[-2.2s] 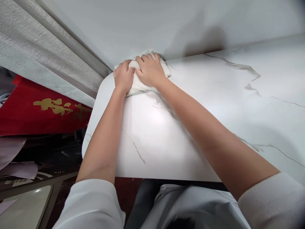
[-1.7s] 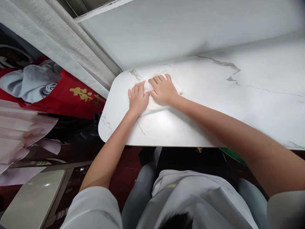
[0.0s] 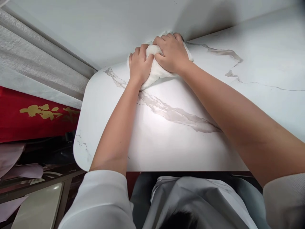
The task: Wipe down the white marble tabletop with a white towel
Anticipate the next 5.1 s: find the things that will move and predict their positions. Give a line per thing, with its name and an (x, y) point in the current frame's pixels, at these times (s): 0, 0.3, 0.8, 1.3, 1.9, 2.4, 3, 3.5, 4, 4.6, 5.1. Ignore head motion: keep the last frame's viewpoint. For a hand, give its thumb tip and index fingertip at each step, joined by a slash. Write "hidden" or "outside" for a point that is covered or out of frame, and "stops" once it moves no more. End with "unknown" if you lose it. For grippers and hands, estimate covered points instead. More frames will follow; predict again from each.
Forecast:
white towel: (158, 61) (159, 61) (173, 93) (198, 141) (194, 75) (190, 58) (193, 62) (218, 119) (233, 130) (223, 63) (219, 51)
left hand: (150, 52)/(150, 48) (151, 52)/(151, 48) (167, 87)/(166, 75) (198, 136)/(190, 113) (189, 69)/(190, 56) (190, 47)/(188, 37) (191, 54)/(189, 41) (214, 114)/(213, 95) (228, 126)/(227, 103) (221, 56)/(220, 42) (220, 39)/(219, 30)
right hand: (151, 52)/(149, 47) (153, 52)/(152, 50) (173, 87)/(167, 78) (205, 138)/(189, 117) (194, 68)/(189, 62) (184, 45)/(185, 41) (192, 52)/(185, 50) (226, 116)/(212, 100) (242, 125)/(228, 111) (225, 52)/(221, 46) (228, 40)/(223, 31)

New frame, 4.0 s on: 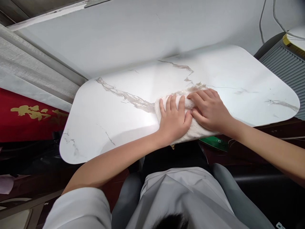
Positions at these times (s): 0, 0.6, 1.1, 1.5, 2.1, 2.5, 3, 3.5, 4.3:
white towel: (190, 114) (183, 74) (181, 67) (181, 68) (197, 109) (214, 121) (203, 85) (199, 64) (203, 63)
left hand: (187, 112)/(184, 97) (180, 69)/(179, 62) (178, 60)/(178, 54) (180, 61)/(179, 53) (197, 107)/(189, 92) (219, 122)/(209, 103) (206, 79)/(202, 70) (197, 57)/(196, 50) (202, 58)/(199, 50)
right hand: (192, 109)/(184, 102) (182, 67)/(181, 64) (184, 60)/(181, 55) (185, 62)/(181, 56) (202, 105)/(193, 93) (222, 117)/(212, 104) (209, 78)/(204, 70) (203, 52)/(204, 50) (208, 51)/(206, 49)

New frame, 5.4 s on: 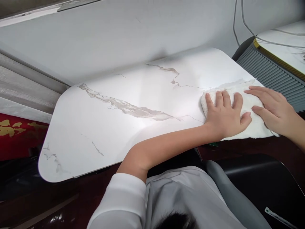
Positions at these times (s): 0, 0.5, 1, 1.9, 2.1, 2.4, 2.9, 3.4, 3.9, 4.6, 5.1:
white towel: (238, 111) (232, 87) (212, 64) (202, 60) (202, 64) (206, 83) (205, 117) (193, 101) (176, 73) (173, 66) (175, 75)
left hand: (246, 112)/(236, 95) (237, 86)/(231, 75) (212, 58)/(208, 51) (202, 53)/(198, 46) (202, 60)/(198, 52) (206, 78)/(203, 68) (208, 116)/(202, 99) (190, 97)/(191, 88) (178, 67)/(174, 60) (169, 59)/(169, 54) (170, 71)/(171, 63)
right hand: (253, 107)/(241, 91) (243, 82)/(233, 73) (216, 52)/(212, 49) (210, 50)/(206, 46) (210, 55)/(207, 50) (216, 75)/(212, 66) (216, 111)/(211, 97) (200, 93)/(195, 79) (181, 66)/(180, 61) (175, 57)/(175, 53) (180, 71)/(179, 65)

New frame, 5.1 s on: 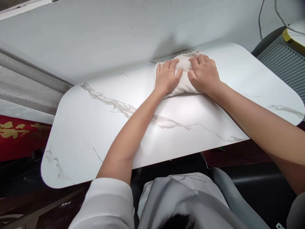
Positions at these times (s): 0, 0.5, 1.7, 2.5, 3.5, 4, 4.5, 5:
white towel: (184, 74) (187, 123) (163, 76) (161, 74) (171, 133) (153, 103) (144, 80) (140, 74)
left hand: (179, 70)/(180, 61) (184, 118)/(180, 102) (158, 69)/(160, 63) (152, 68)/(156, 61) (164, 130)/(165, 113) (142, 98)/(147, 87) (136, 75)/(138, 68) (134, 65)/(137, 60)
right hand: (190, 70)/(189, 63) (197, 116)/(192, 100) (166, 68)/(162, 64) (163, 65)/(161, 61) (177, 124)/(172, 110) (154, 95)/(151, 89) (145, 73)/(143, 69) (136, 61)/(142, 62)

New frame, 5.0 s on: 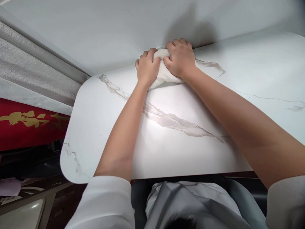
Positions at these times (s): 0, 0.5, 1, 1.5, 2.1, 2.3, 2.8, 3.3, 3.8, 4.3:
white towel: (163, 67) (164, 72) (175, 114) (178, 134) (161, 102) (158, 92) (154, 74) (154, 69) (156, 90) (153, 154)
left hand: (159, 57)/(161, 50) (156, 66)/(161, 57) (163, 106)/(170, 93) (166, 129)/(170, 111) (153, 96)/(158, 85) (149, 87)/(153, 77) (148, 67)/(151, 60) (150, 61)/(154, 52) (147, 86)/(152, 76) (141, 151)/(146, 131)
right hand: (162, 51)/(166, 54) (165, 56)/(166, 59) (180, 107)/(176, 92) (182, 128)/(176, 112) (163, 93)/(162, 86) (160, 82)/(158, 77) (150, 61)/(153, 60) (147, 56)/(150, 56) (161, 85)/(158, 76) (152, 154)/(148, 131)

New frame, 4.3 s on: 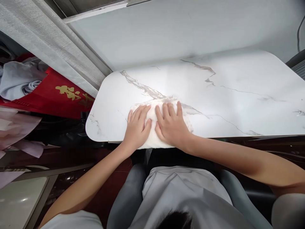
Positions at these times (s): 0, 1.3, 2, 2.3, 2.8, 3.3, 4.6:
white towel: (157, 124) (141, 75) (141, 72) (135, 74) (121, 81) (113, 96) (136, 96)
left hand: (148, 120)/(153, 108) (136, 69)/(137, 65) (130, 63)/(137, 62) (124, 65)/(129, 63) (111, 74)/(115, 72) (102, 89)/(106, 86) (128, 89)/(131, 85)
right hand: (157, 123)/(155, 108) (136, 65)/(140, 68) (135, 66)/(139, 66) (130, 67)/(134, 64) (116, 77)/(120, 72) (110, 94)/(113, 87) (137, 92)/(135, 87)

